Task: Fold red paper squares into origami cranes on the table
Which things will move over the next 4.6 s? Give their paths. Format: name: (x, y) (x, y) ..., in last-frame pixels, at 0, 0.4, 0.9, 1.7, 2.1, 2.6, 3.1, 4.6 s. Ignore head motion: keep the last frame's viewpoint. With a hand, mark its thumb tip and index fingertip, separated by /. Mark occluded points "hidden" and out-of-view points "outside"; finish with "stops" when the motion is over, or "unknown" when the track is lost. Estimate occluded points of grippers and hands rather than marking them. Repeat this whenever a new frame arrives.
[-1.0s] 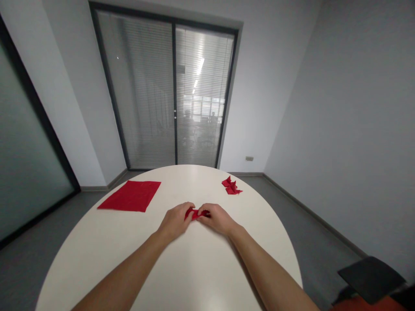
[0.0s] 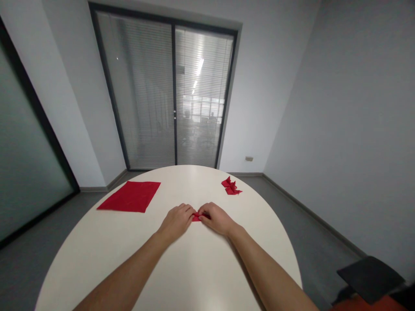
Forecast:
red origami crane: (196, 217) (196, 217) (198, 213) (195, 208) (197, 209) (195, 210) (197, 215) (199, 218)
left hand: (192, 216)/(195, 216) (192, 215)/(195, 216) (194, 219)/(201, 214) (193, 225)/(198, 209) (193, 226)/(196, 210) (190, 219)/(197, 210) (186, 219)/(198, 213) (194, 222)/(200, 219)
right hand: (202, 217)/(199, 218) (200, 217)/(199, 217) (205, 215)/(197, 215) (197, 219)/(199, 204) (204, 216)/(211, 204) (197, 217)/(193, 205) (206, 221)/(196, 209) (204, 216)/(200, 219)

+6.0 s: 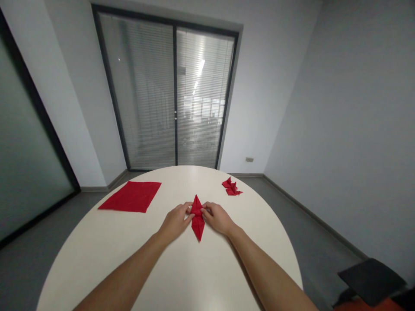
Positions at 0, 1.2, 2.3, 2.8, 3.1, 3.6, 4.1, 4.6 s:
red origami crane: (198, 218) (197, 221) (200, 216) (199, 216) (199, 216) (197, 212) (199, 208) (196, 198)
left hand: (192, 214)/(194, 205) (192, 212)/(194, 208) (196, 210)/(194, 202) (198, 207)/(197, 207) (198, 209)/(197, 208) (196, 207)/(195, 205) (198, 205)/(198, 208) (197, 203)/(196, 209)
right hand: (202, 209)/(200, 213) (200, 212)/(199, 212) (200, 207)/(203, 202) (199, 207)/(202, 203) (200, 207)/(200, 201) (201, 205)/(200, 206) (203, 204)/(202, 206) (201, 204)/(202, 204)

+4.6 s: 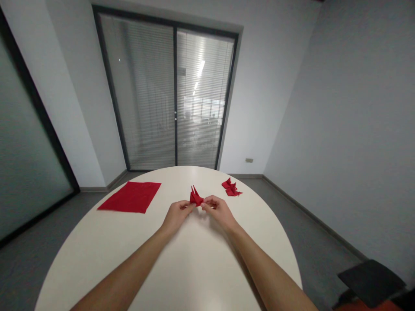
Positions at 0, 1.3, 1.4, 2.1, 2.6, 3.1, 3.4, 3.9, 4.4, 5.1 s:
red origami crane: (196, 199) (198, 203) stops
left hand: (196, 203)/(196, 209) (197, 207)/(196, 208) (197, 207)/(195, 210) (201, 212)/(195, 213) (200, 212)/(196, 214) (198, 210)/(195, 205) (197, 210)/(194, 208) (197, 205)/(195, 207) (198, 209)/(194, 207) (196, 209)/(196, 201)
right hand: (201, 204)/(202, 204) (199, 209)/(201, 207) (200, 209)/(202, 208) (200, 209)/(203, 211) (200, 215)/(202, 209) (201, 209)/(206, 205) stops

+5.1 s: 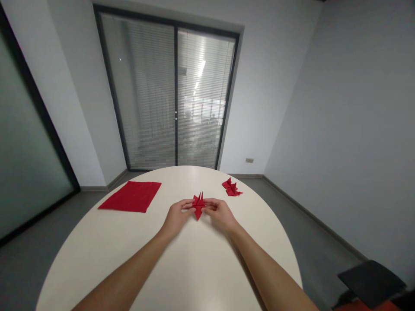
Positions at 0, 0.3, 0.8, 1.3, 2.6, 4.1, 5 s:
red origami crane: (198, 206) (199, 206) (199, 208) (200, 209) (199, 214) stops
left hand: (196, 209)/(196, 201) (194, 207)/(196, 203) (197, 207)/(197, 206) (199, 209)/(199, 208) (198, 213)/(201, 212) (200, 212)/(204, 204) (198, 214)/(204, 210)
right hand: (201, 210)/(200, 202) (201, 209)/(201, 205) (200, 208)/(200, 208) (200, 208)/(200, 207) (205, 204)/(206, 206) (207, 201)/(204, 199) (206, 203)/(208, 196)

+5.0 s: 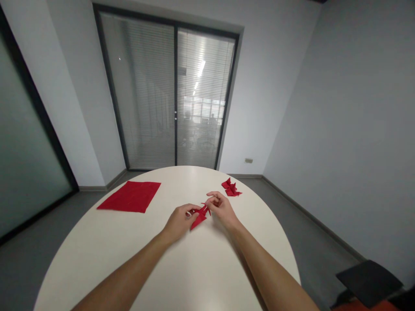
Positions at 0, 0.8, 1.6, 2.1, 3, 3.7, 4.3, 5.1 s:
red origami crane: (200, 216) (197, 207) (197, 207) (199, 206) (196, 206) (197, 207) (198, 204) (235, 194)
left hand: (197, 214)/(203, 210) (196, 204)/(194, 201) (198, 207)/(194, 203) (198, 207)/(196, 203) (195, 208)/(191, 200) (196, 206)/(195, 202) (196, 208)/(193, 206) (193, 216)/(196, 208)
right hand: (206, 202)/(207, 196) (200, 207)/(202, 204) (199, 209)/(200, 206) (202, 206)/(202, 204) (201, 211)/(196, 204) (201, 208)/(199, 205) (202, 209)/(204, 206) (235, 198)/(239, 197)

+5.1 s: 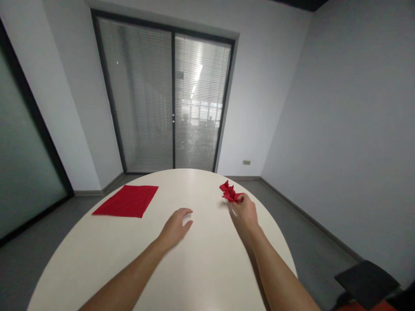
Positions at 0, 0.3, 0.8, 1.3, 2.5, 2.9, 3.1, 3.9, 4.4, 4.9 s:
red paper square: (128, 201) (128, 201) (128, 201) (128, 201) (190, 232) (189, 232) (189, 234) (187, 221) (186, 212) (185, 209)
left hand: (191, 221)/(193, 212) (190, 223)/(193, 214) (190, 222)/(193, 215) (160, 208)/(152, 199) (184, 226)/(187, 213) (177, 220)/(179, 206) (184, 223)/(188, 210) (186, 216)/(188, 206) (182, 214)/(186, 204) (185, 224)/(189, 209)
right hand: (232, 201)/(237, 201) (233, 205)/(239, 204) (231, 205)/(238, 203) (232, 197)/(232, 193) (186, 222)/(185, 210) (187, 223)/(194, 207) (187, 222)/(190, 207) unknown

